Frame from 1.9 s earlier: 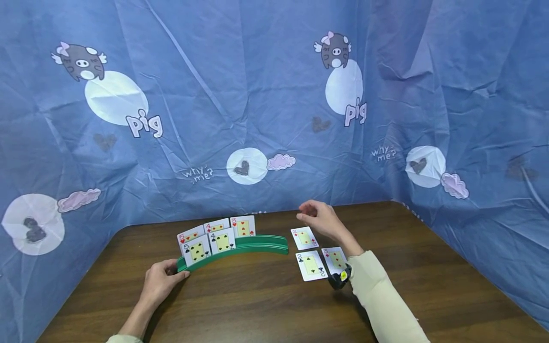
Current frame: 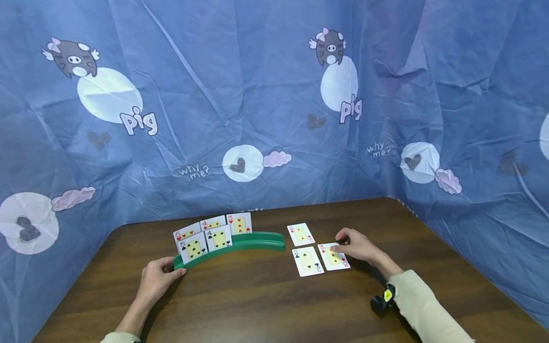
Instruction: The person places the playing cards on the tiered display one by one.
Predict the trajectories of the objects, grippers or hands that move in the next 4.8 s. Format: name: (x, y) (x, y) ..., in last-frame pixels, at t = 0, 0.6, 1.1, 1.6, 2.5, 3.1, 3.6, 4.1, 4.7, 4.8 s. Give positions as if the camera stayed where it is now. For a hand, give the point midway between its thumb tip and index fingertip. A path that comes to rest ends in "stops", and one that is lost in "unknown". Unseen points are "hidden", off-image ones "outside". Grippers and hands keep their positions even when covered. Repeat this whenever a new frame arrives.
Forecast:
right hand: (328, 242) (325, 254) (327, 255) (327, 255) (327, 255) (328, 255) (328, 255) (328, 255) (325, 250) (324, 247)

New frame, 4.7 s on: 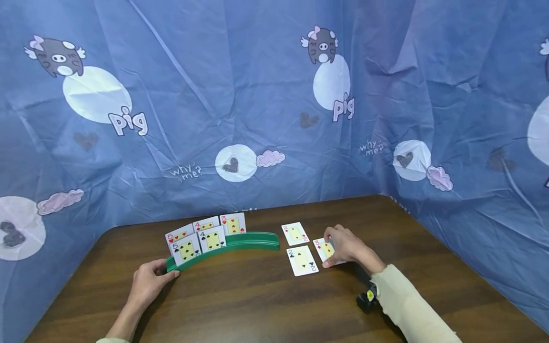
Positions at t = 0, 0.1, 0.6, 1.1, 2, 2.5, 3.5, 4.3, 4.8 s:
three of diamonds playing card: (329, 250) (329, 249) (330, 247) (334, 247) (330, 235) (318, 222) (264, 217) (245, 224) (241, 229)
right hand: (320, 249) (319, 246) (320, 246) (325, 239) (327, 223) (317, 211) (265, 204) (246, 211) (242, 215)

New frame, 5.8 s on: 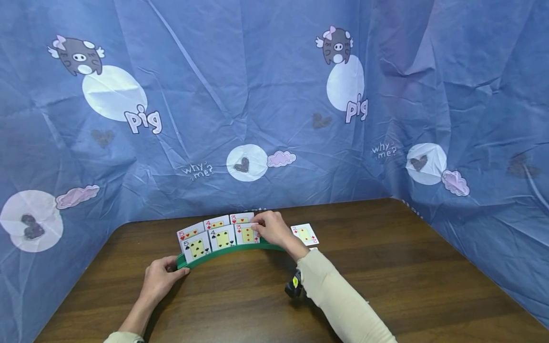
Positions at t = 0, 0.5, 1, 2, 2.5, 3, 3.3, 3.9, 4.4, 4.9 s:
right hand: (249, 222) (258, 212) (275, 205) (298, 223) (296, 233) stops

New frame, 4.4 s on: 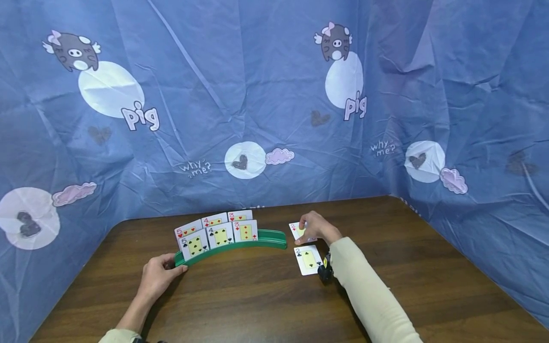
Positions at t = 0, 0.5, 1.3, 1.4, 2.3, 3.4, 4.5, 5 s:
two of diamonds playing card: (303, 232) (303, 232) (303, 228) (303, 228) (306, 225) (299, 214) (274, 211) (269, 216)
right hand: (296, 234) (296, 233) (294, 225) (294, 225) (299, 216) (298, 203) (273, 201) (269, 205)

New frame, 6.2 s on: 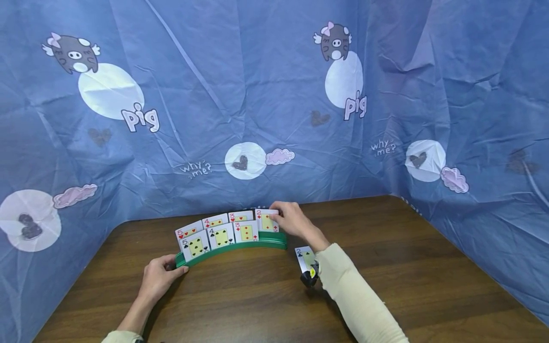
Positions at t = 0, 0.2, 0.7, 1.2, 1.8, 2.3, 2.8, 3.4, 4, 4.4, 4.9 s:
right hand: (267, 211) (268, 210) (279, 206) (293, 221) (303, 241) (307, 252) (303, 257) stops

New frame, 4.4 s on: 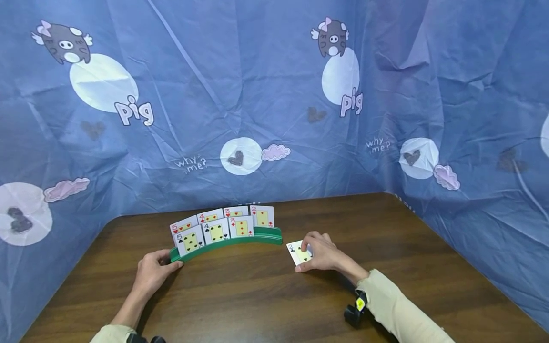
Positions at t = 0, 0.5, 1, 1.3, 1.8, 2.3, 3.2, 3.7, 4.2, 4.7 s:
two of clubs playing card: (303, 252) (303, 252) (305, 252) (308, 253) (311, 246) (304, 239) (281, 217) (272, 218) (268, 223) (267, 226)
right hand: (296, 257) (297, 257) (296, 247) (300, 248) (304, 237) (304, 223) (283, 204) (275, 205) (271, 210) (270, 213)

